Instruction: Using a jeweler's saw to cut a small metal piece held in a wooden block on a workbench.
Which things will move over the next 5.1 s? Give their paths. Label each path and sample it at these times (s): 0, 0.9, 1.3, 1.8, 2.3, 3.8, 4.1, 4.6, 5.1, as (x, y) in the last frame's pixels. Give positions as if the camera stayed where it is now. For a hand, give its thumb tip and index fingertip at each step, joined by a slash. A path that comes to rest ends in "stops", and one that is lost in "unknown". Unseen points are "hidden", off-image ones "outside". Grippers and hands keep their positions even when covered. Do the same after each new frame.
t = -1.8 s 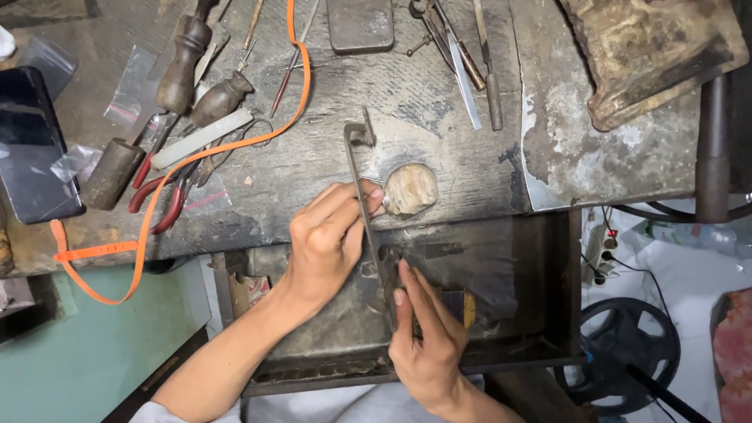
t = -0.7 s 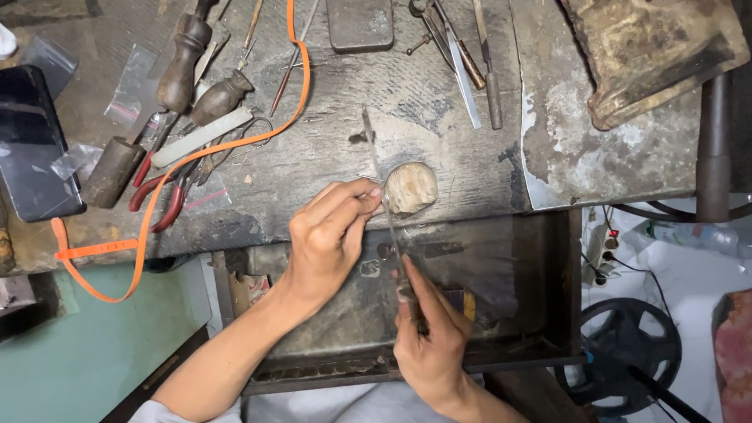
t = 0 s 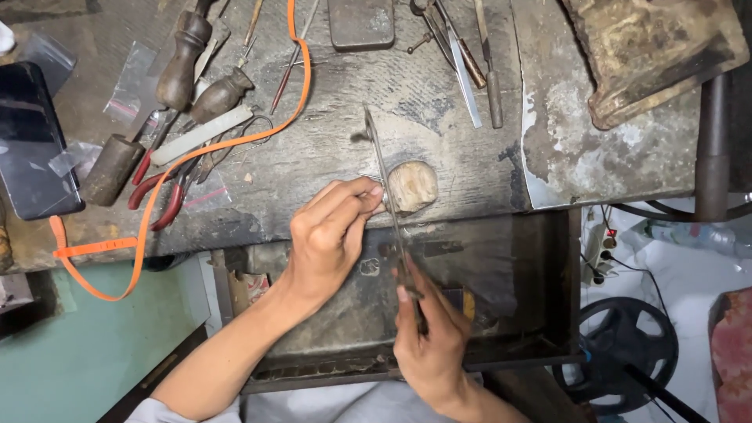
jeweler's saw: (395, 226) (396, 239) (402, 241) (419, 231) (397, 215) (402, 244) (399, 229) (400, 242) (411, 217)
right hand: (403, 293)/(407, 264) (407, 311)/(412, 281) (409, 313)/(407, 290) (417, 308)/(412, 284) (401, 277)/(399, 254) (409, 321)/(407, 298) (403, 299)/(400, 270) (407, 317)/(410, 292) (409, 292)/(404, 272)

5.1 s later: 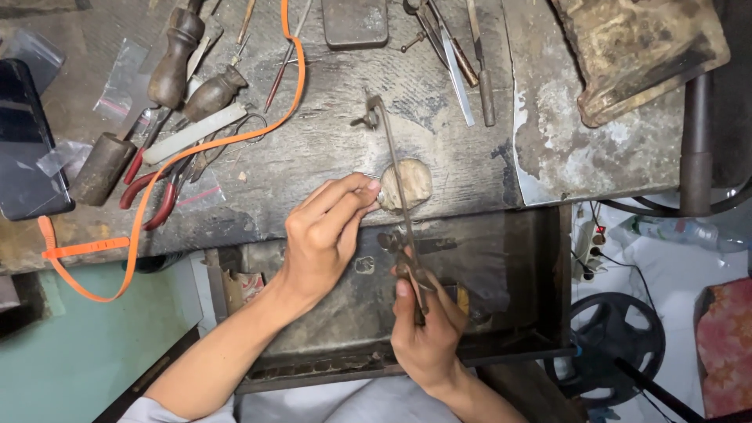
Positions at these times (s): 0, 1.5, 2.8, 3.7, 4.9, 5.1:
jeweler's saw: (405, 214) (410, 222) (414, 238) (407, 214) (398, 211) (391, 208)
right hand: (404, 287)/(399, 268) (402, 296)/(403, 271) (409, 312)/(412, 284) (399, 280)/(400, 256) (400, 288)/(395, 276) (393, 277)/(390, 277)

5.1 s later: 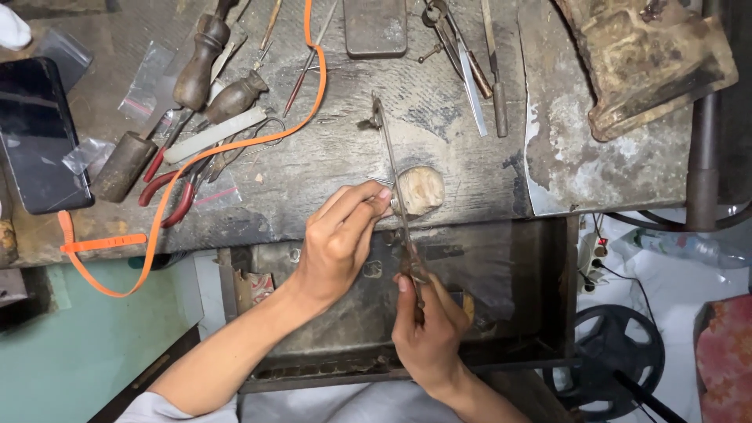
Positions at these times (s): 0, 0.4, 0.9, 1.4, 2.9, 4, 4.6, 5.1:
jeweler's saw: (402, 215) (403, 212) (491, 227) (490, 221) (406, 236) (468, 225) (421, 211) (413, 206)
small silver ring: (392, 200) (394, 199) (380, 193) (373, 199) (373, 199) (395, 205) stops
white wax stick: (215, 135) (215, 135) (215, 135) (215, 135) (329, 219) (210, 99) stops
left hand: (385, 202)/(378, 207) (385, 205)/(383, 199) (376, 207)/(377, 194) (268, 162)/(264, 144) (300, 256)/(272, 276) (387, 209)/(388, 194) (387, 207)/(387, 207) (377, 204)/(388, 201)
right hand: (402, 282)/(399, 282) (408, 277)/(400, 275) (460, 296)/(469, 273) (454, 293)/(468, 270) (422, 308)/(431, 285) (441, 300)/(448, 268) (417, 286)/(414, 257) (412, 281)/(412, 253)

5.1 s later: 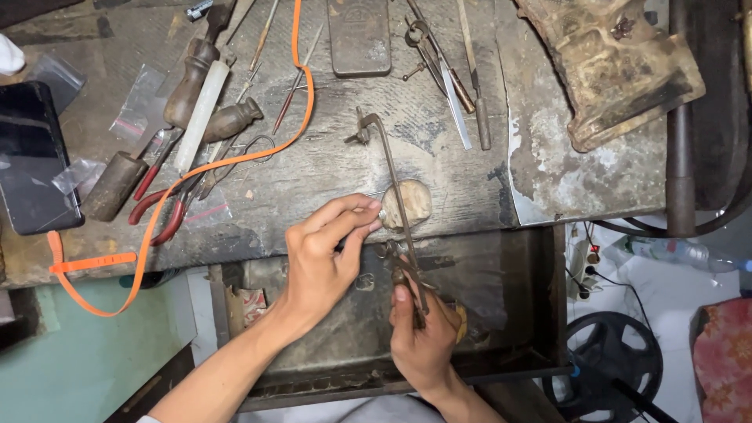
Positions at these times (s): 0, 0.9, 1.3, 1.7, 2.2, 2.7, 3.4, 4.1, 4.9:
jeweler's saw: (403, 219) (408, 239) (407, 242) (406, 245) (412, 249) (406, 232) (419, 247) (410, 239) (408, 236)
right hand: (403, 292)/(403, 265) (407, 314)/(405, 284) (405, 315)/(405, 285) (404, 319)/(405, 286) (408, 322)/(408, 292) (400, 301)/(399, 273) (412, 324)/(414, 294) (408, 317)/(407, 290) (408, 311)/(406, 281)

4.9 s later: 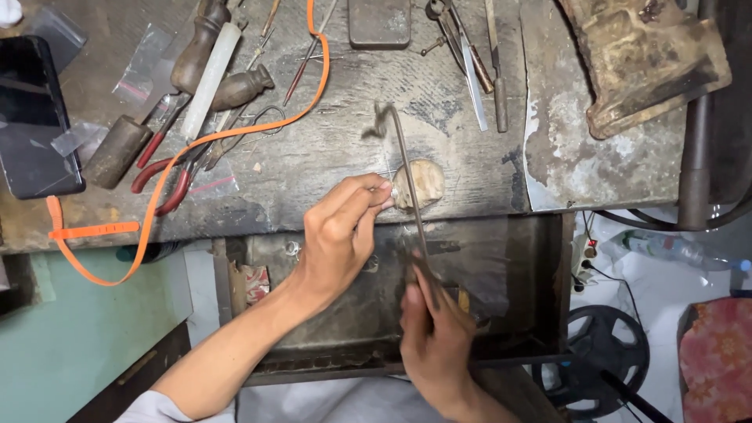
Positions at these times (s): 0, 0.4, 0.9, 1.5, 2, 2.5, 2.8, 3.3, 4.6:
jeweler's saw: (417, 216) (419, 216) (418, 219) (414, 207) (418, 227) (419, 217) (425, 232) (423, 213) (420, 210)
right hand: (413, 291)/(412, 261) (414, 291)/(415, 259) (416, 296)/(414, 264) (409, 280)/(408, 250) (412, 305)/(417, 272) (410, 294)/(412, 262) (417, 313)/(421, 282) (413, 285)/(413, 259) (414, 283)/(414, 253)

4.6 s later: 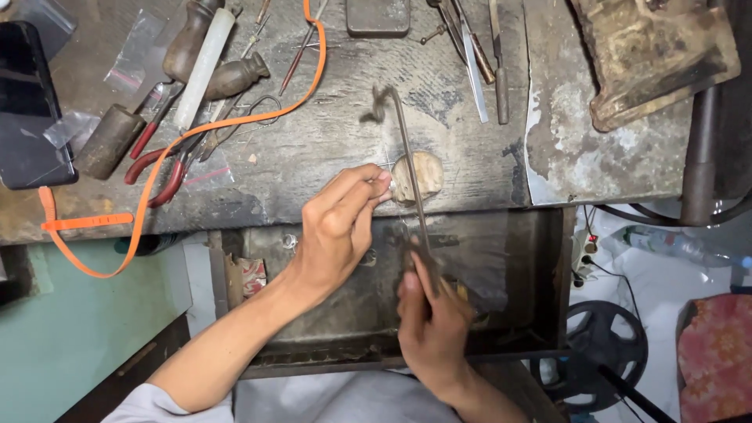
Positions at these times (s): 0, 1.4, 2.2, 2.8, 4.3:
jeweler's saw: (418, 204) (427, 204) (420, 215) (417, 224) (420, 208)
right hand: (411, 279)/(411, 248) (417, 283)/(418, 255) (411, 296)/(414, 267) (412, 301)/(416, 269) (410, 284)/(412, 253)

